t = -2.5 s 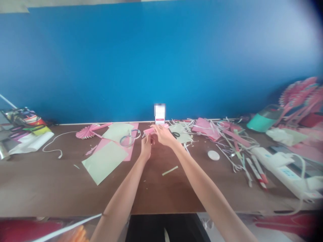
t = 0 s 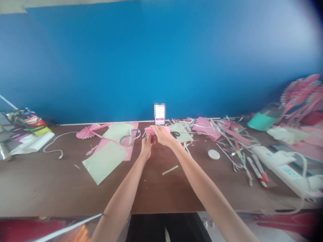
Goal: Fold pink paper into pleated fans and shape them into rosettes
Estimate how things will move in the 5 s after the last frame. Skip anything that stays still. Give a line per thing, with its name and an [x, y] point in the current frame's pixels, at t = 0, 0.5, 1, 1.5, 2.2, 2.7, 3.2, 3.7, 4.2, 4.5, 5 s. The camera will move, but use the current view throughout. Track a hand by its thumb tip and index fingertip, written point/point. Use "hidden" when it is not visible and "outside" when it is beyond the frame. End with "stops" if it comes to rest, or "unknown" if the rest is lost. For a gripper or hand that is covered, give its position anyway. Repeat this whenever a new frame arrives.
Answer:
pink pleated paper rosette: [157, 130] [157, 130] [156, 130] [155, 130] [159, 132] [159, 128] [158, 128] [159, 125] [158, 127] [155, 127] [149, 126]
left hand: [151, 134]/[154, 140] [151, 133]/[154, 135] [148, 133]/[151, 133] [147, 134]/[150, 136] [150, 133]/[154, 136] [151, 133]/[156, 135] [155, 136]/[150, 135] [154, 135]/[154, 133] [152, 135]/[152, 135] [148, 135]/[148, 136] [144, 134]/[143, 138]
right hand: [157, 134]/[150, 128] [156, 136]/[151, 134] [159, 131]/[150, 129] [173, 116]/[167, 119] [168, 125]/[169, 127] [167, 126]/[167, 125] [168, 126]/[168, 124] [168, 125]/[169, 124] [166, 127]/[168, 126] [162, 128]/[164, 127] [158, 129]/[160, 129]

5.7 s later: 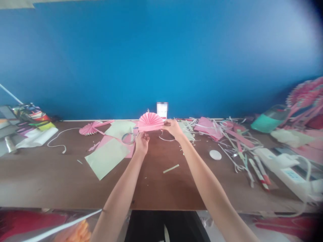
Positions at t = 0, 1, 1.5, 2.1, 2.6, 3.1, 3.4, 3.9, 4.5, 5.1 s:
pink pleated paper rosette: [151, 123] [155, 125] [155, 125] [151, 125] [158, 129] [157, 130] [160, 129] [162, 131] stops
left hand: [144, 132]/[143, 133] [149, 131]/[149, 131] [150, 132]/[149, 132] [152, 132]/[151, 130] [155, 133]/[153, 130] [153, 133]/[148, 127] [154, 134]/[150, 127] [158, 137]/[152, 128] [153, 133]/[153, 132] [158, 137]/[156, 130]
right hand: [160, 127]/[163, 126] [163, 126]/[166, 125] [165, 130]/[167, 128] [163, 135]/[165, 132] [161, 126]/[161, 118] [156, 132]/[157, 127] [161, 129]/[161, 124] [164, 127]/[165, 122] stops

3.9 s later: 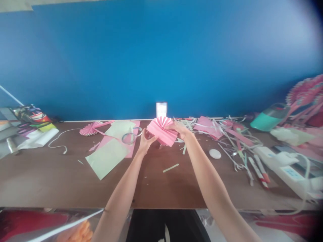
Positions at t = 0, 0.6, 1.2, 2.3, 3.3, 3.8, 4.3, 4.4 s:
pink pleated paper rosette: [162, 130] [161, 134] [163, 132] [158, 136] [163, 134] [163, 138] [160, 138] [159, 137]
left hand: [157, 137]/[152, 128] [153, 133]/[153, 131] [157, 137]/[155, 130] [155, 134]/[154, 133] [142, 132]/[142, 130] [151, 131]/[155, 129] [156, 135]/[154, 131] [155, 134]/[153, 131]
right hand: [164, 127]/[164, 122] [162, 129]/[162, 123] [163, 127]/[164, 124] [159, 137]/[159, 131] [164, 135]/[164, 126] [164, 138]/[164, 128] [162, 128]/[164, 129] [164, 125]/[165, 129]

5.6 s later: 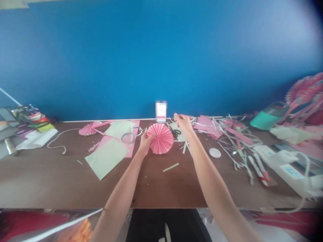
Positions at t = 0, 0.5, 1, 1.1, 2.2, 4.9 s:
pink pleated paper rosette: [160, 138] [161, 138] [159, 136] [159, 136] [153, 134] [157, 127]
right hand: [175, 114]/[176, 122] [169, 121]/[169, 124] [172, 120]/[173, 122] [173, 121]/[173, 121] [159, 135]/[153, 130] unknown

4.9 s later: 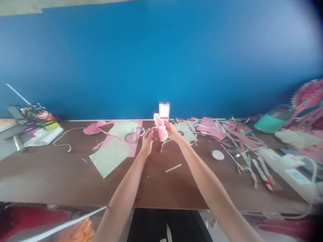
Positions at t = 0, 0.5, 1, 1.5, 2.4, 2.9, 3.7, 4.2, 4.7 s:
pink pleated paper rosette: [160, 128] [159, 132] [160, 135] [165, 131] [164, 133] [165, 134] [163, 133] [161, 135] [160, 135]
left hand: [154, 132]/[155, 129] [153, 132]/[151, 129] [150, 132]/[153, 137] unknown

